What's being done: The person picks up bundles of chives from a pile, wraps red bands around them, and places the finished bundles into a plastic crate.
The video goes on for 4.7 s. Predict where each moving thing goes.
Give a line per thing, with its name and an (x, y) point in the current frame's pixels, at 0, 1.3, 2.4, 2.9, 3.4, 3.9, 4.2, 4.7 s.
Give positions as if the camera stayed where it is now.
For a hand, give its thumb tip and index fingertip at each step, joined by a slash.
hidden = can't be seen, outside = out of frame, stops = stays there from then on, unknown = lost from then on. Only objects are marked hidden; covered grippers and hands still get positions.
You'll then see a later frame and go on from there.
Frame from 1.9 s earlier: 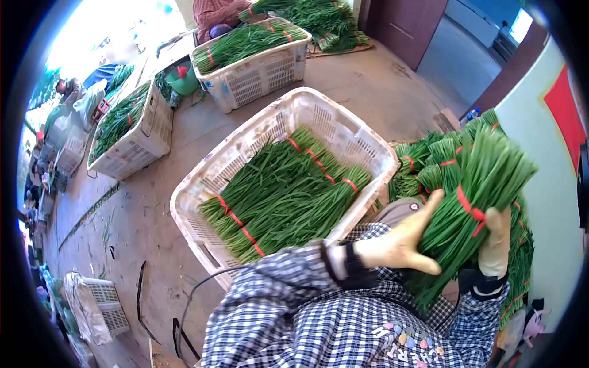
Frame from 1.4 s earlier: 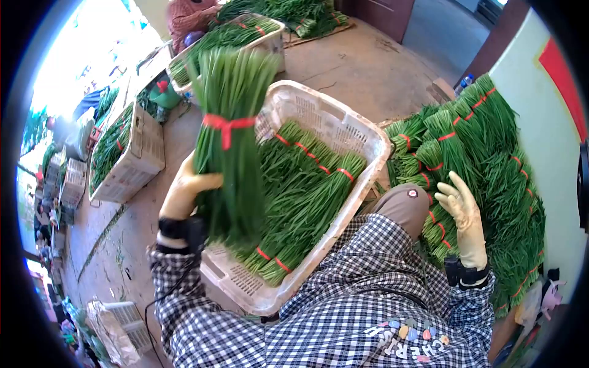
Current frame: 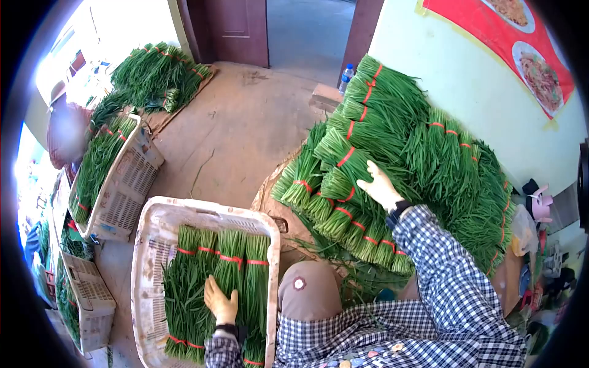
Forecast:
chive bundle with red band: (365, 163) (403, 249) (399, 267) (395, 256) (364, 233) (358, 242) (356, 242) (359, 234)
left hand: (234, 291)/(209, 274) (416, 289)/(421, 260) (428, 315)/(459, 299) (385, 301)/(391, 284) (366, 271)/(389, 257) (357, 273)/(388, 257) (362, 273)/(381, 260) (366, 274)/(381, 255)
right hand: (357, 180)/(369, 159) (425, 311)/(448, 263) (467, 292)/(451, 292) (458, 328)/(433, 297) (443, 312)/(451, 274) (418, 297)/(421, 286) (414, 295)/(416, 290) (443, 335)/(442, 320)

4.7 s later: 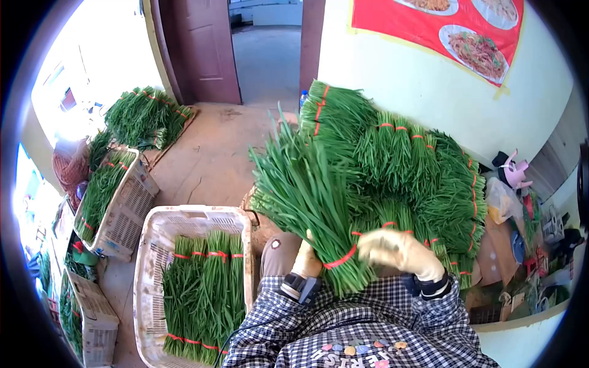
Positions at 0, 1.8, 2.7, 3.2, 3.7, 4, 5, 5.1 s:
chive bundle with red band: (320, 221) (318, 232) (239, 296) (133, 338) (171, 280) (188, 255) (201, 273) (201, 273)
left hand: (308, 227)/(324, 219) (321, 237)/(312, 216) (279, 295)/(276, 277) (141, 347)/(118, 324) (171, 277)/(159, 270) (195, 245)/(182, 242) (247, 259)/(230, 239) (255, 264)/(242, 243)
right hand: (374, 259)/(370, 247) (341, 247)/(336, 239) (259, 274)/(250, 263) (244, 269)/(239, 262) (300, 228)/(295, 226) (309, 224)/(307, 225) (308, 204)/(319, 188) (303, 201)/(315, 175)

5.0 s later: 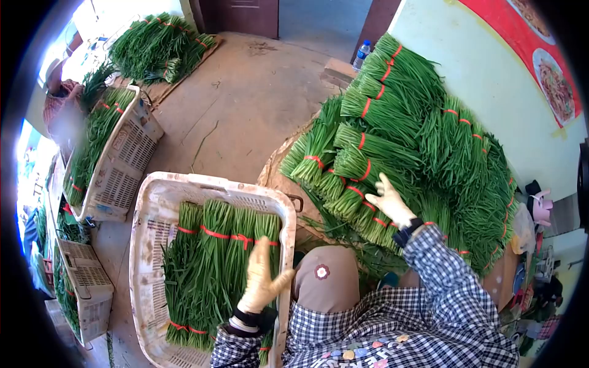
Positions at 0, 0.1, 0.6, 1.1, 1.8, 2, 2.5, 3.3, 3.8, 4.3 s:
chive bundle with red band: (382, 178) (382, 178) (367, 177) (427, 215) (400, 250) (398, 252) (393, 249) (427, 218) (423, 231) (409, 224)
left hand: (285, 267)/(263, 238) (295, 272)/(278, 241) (295, 271)/(278, 241) (342, 278)/(336, 260) (388, 244)/(415, 242) (387, 246)/(414, 243) (381, 244)/(409, 239) (425, 277)/(418, 243) (415, 263)/(415, 245) (403, 260)/(406, 245)
right hand: (367, 194)/(380, 173) (357, 184)/(378, 155) (359, 180)/(364, 150) (427, 253)/(455, 194) (448, 308)/(462, 297) (437, 292)/(442, 288) (464, 285)/(462, 267) (434, 266)/(442, 225) (447, 262)/(454, 239) (425, 281)/(443, 254)

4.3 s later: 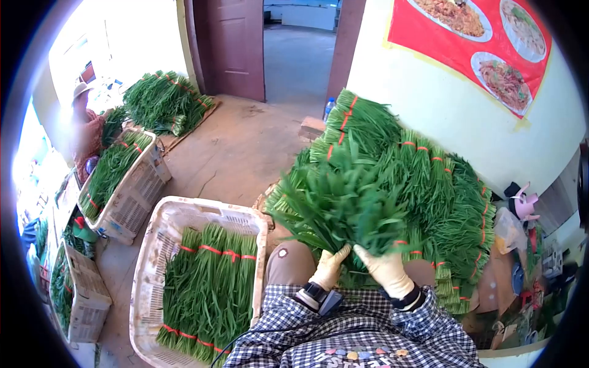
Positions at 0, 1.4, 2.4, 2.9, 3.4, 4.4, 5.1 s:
chive bundle with red band: (348, 221) (228, 251) (151, 290) (188, 255) (194, 260) (188, 261) (188, 261)
left hand: (345, 246)/(348, 237) (279, 308)/(295, 296) (154, 291)/(147, 261) (196, 247)/(181, 236) (201, 252)/(186, 241) (274, 221)/(276, 204) (270, 221)/(276, 208)
right hand: (354, 250)/(365, 228) (289, 240)/(257, 215) (296, 245)/(284, 217) (330, 258)/(323, 232) (318, 274)/(313, 258) (317, 181)/(318, 166) (302, 185)/(294, 176)

